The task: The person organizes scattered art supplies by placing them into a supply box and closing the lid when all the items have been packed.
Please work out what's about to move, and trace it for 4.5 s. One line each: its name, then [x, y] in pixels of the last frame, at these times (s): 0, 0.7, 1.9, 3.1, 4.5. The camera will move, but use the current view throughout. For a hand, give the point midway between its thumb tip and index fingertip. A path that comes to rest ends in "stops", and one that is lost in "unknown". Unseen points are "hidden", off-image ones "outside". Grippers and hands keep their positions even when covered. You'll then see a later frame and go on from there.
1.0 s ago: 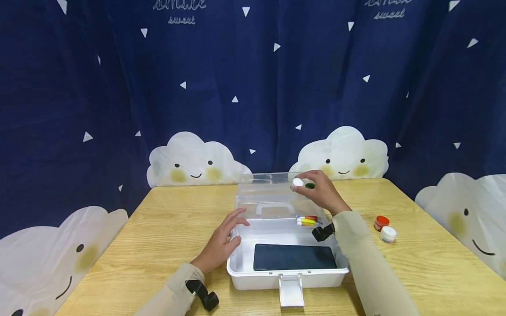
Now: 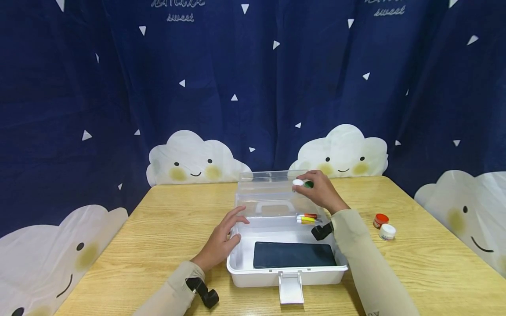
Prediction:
right hand: [298, 184] [300, 181] [298, 182] [299, 180] [327, 178]

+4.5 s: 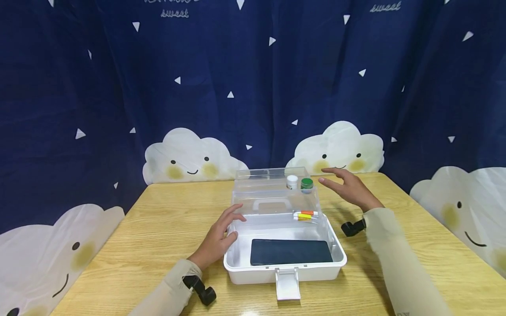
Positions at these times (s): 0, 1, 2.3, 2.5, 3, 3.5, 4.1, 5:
right hand: [323, 175] [350, 178] [373, 203] [375, 207] [375, 211] [375, 215] [375, 214] [374, 207]

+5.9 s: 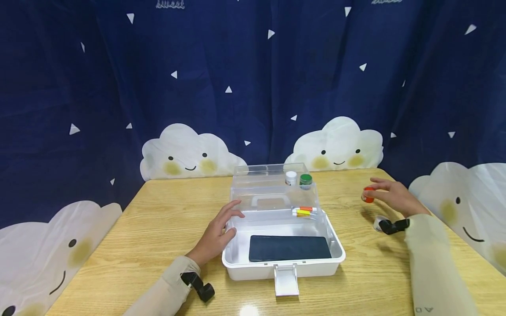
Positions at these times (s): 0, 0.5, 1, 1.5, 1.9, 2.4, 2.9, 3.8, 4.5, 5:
red-lidded paint jar: [368, 195] [363, 189] [359, 185] [352, 177] [345, 175] [330, 172] [315, 171] [291, 175] [283, 176] [278, 179]
right hand: [366, 192] [362, 185] [358, 181] [351, 174] [343, 173] [328, 169] [314, 168] [289, 172] [281, 175] [276, 178]

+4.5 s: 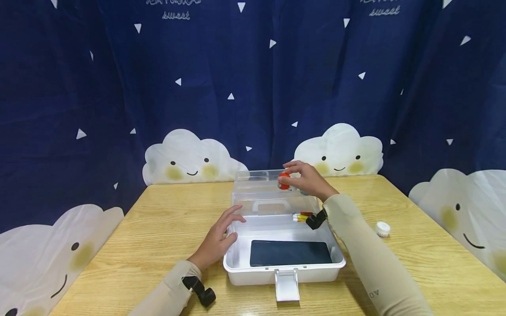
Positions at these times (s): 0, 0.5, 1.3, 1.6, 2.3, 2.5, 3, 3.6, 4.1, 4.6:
right hand: [282, 179] [277, 182] [276, 188] [276, 188] [276, 188] [276, 188] [276, 186] [282, 182] [295, 176] unknown

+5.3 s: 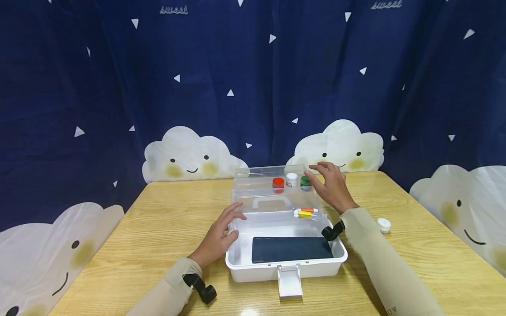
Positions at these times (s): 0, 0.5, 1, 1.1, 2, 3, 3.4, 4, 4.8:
right hand: [309, 170] [326, 163] [349, 169] [352, 171] [367, 181] [377, 206] [377, 214] [379, 223] [380, 226]

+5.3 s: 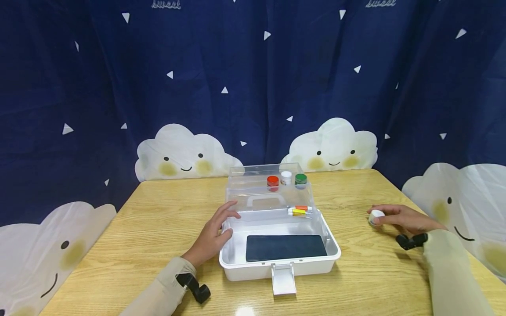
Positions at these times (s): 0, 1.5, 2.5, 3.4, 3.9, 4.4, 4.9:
white-lidded paint jar: [376, 218] [364, 192] [336, 181] [310, 170] [294, 170] [280, 172] [269, 173]
right hand: [375, 215] [364, 189] [334, 179] [308, 169] [291, 169] [277, 171] [266, 173]

